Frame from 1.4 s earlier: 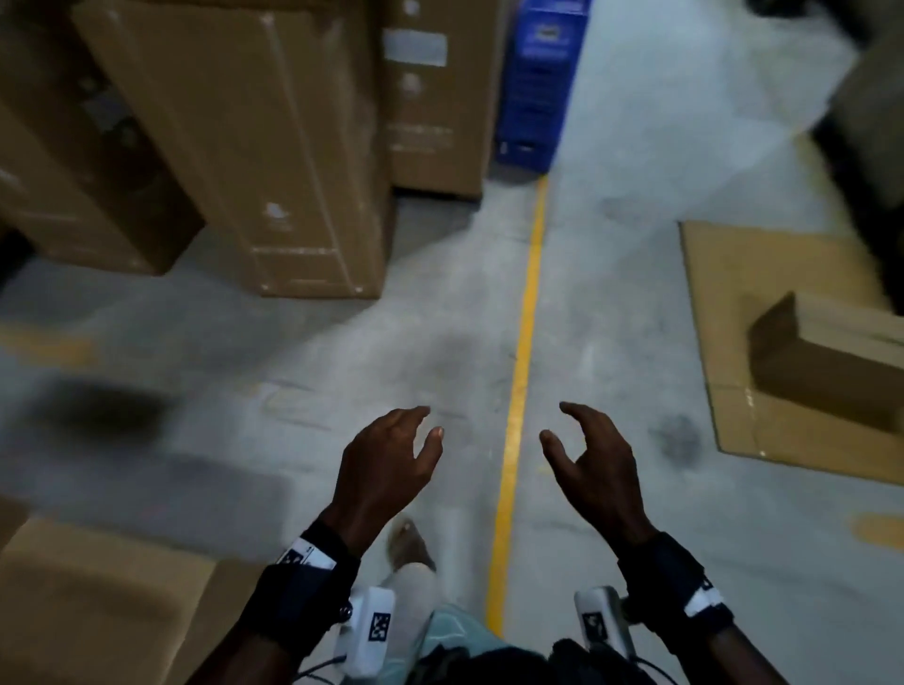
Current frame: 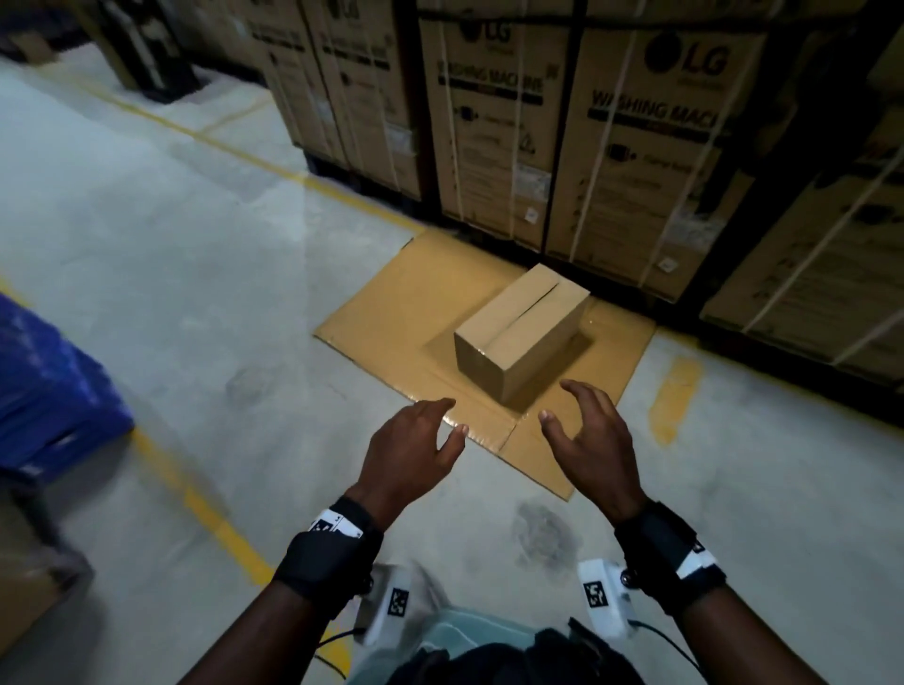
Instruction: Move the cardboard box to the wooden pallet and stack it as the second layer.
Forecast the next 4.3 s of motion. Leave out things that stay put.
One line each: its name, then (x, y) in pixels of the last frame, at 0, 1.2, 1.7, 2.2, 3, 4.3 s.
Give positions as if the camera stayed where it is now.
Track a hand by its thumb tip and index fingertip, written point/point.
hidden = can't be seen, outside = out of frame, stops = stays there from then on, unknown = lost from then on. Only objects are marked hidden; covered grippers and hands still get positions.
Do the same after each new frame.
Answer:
taped brown cardboard box: (521, 329) (521, 329) (521, 329) (530, 327) (543, 203) (767, 254)
left hand: (463, 427)/(452, 401) (474, 291)/(473, 282) (474, 328)/(470, 316) (481, 326)/(476, 308) (470, 192)/(464, 173) unknown
right hand: (547, 413)/(563, 385) (502, 308)/(528, 305) (498, 345)/(525, 348) (502, 345)/(534, 350) (502, 221)/(557, 214) (683, 275)/(790, 295)

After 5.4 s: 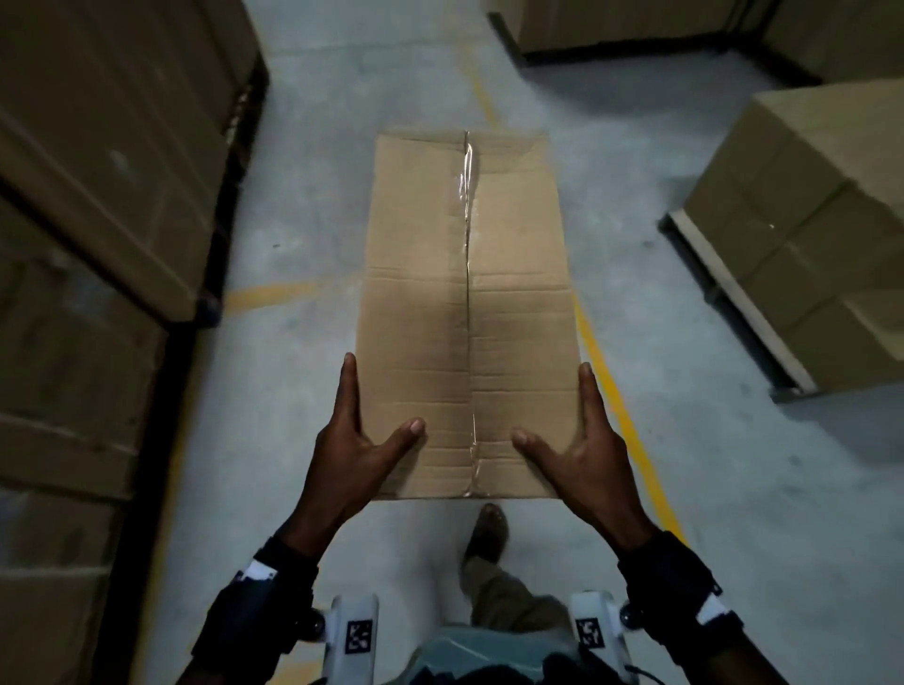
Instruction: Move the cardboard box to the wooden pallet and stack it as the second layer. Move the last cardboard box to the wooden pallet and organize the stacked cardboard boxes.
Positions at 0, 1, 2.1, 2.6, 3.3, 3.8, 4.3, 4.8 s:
taped brown cardboard box: (468, 314) (742, 158) outside outside outside stops
left hand: (417, 423)/(347, 352) (672, 157)/(664, 111) outside outside outside outside outside outside
right hand: (515, 435)/(588, 361) (723, 196)/(808, 202) outside outside outside outside outside outside

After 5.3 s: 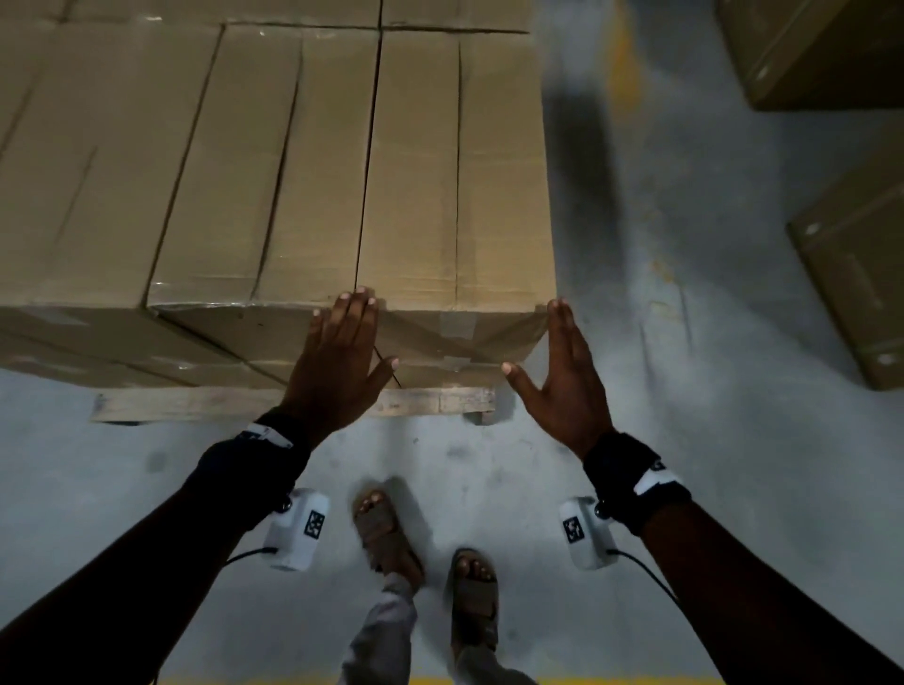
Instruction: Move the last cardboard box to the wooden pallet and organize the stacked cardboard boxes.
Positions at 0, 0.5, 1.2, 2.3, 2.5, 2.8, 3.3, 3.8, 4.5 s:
left hand: (395, 361)/(372, 303) (425, 389)/(414, 351) (437, 374)/(434, 353) (363, 382)/(350, 359) (363, 376)/(351, 355) (327, 388)/(313, 361) (302, 382)/(284, 356) (218, 383)/(193, 362) (133, 388)/(102, 368)
right hand: (508, 362)/(559, 303) (483, 396)/(504, 359) (480, 376)/(502, 358) (389, 379)/(389, 356) (387, 377)/(389, 355) (358, 390)/(350, 369) (339, 384)/(326, 361) (254, 386)/(228, 366) (164, 391)/(130, 372)

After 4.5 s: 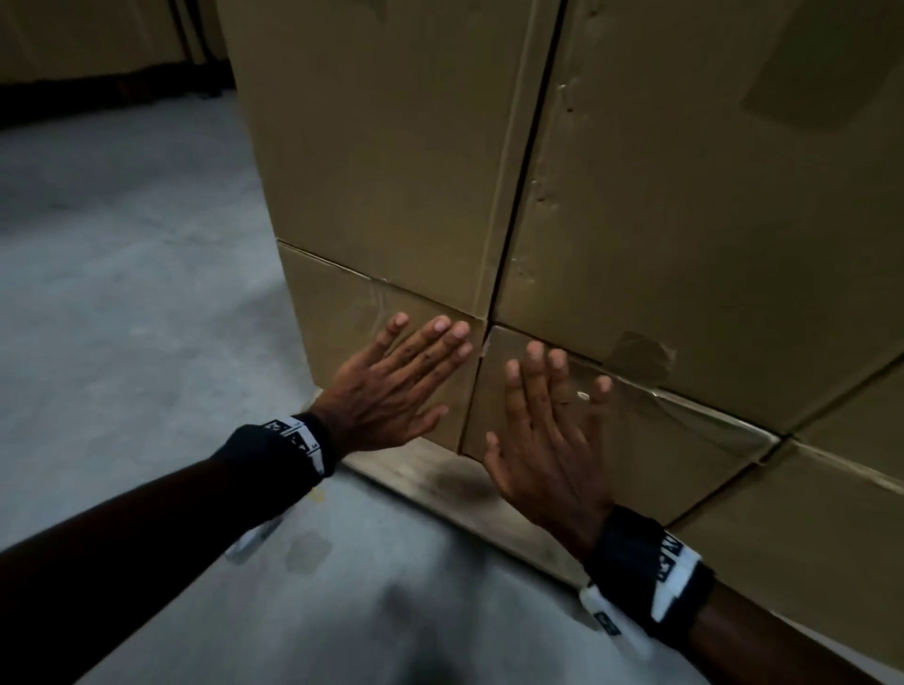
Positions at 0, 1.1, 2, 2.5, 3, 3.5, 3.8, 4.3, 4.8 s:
left hand: (448, 397)/(461, 335) (356, 349)/(378, 299) (283, 301)/(290, 236) (285, 300)/(289, 228) (305, 266)/(323, 213) (338, 246)/(371, 211) (355, 231)/(380, 195) (405, 223)/(424, 185) (441, 178)/(459, 139)
right hand: (500, 427)/(522, 358) (430, 368)/(440, 306) (334, 329)/(359, 267) (321, 301)/(343, 253) (295, 278)/(277, 208) (292, 257)/(301, 208) (323, 243)/(342, 199) unknown

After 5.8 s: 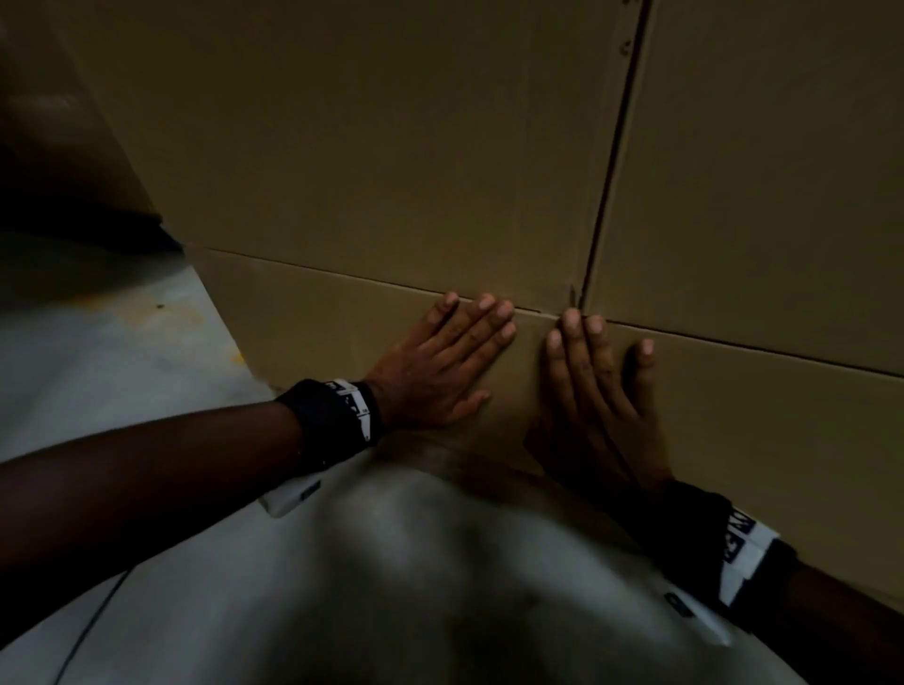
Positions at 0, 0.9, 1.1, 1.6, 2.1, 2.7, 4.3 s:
left hand: (488, 383)/(504, 316) (281, 333)/(270, 271) (213, 309)/(190, 244) (205, 303)/(178, 235) (200, 307)/(189, 242) (157, 294)/(168, 237) (197, 243)/(212, 196)
right hand: (542, 410)/(563, 332) (354, 370)/(363, 291) (254, 342)/(262, 270) (254, 333)/(273, 269) (249, 317)/(242, 252) (219, 323)/(204, 248) (173, 272)/(184, 206)

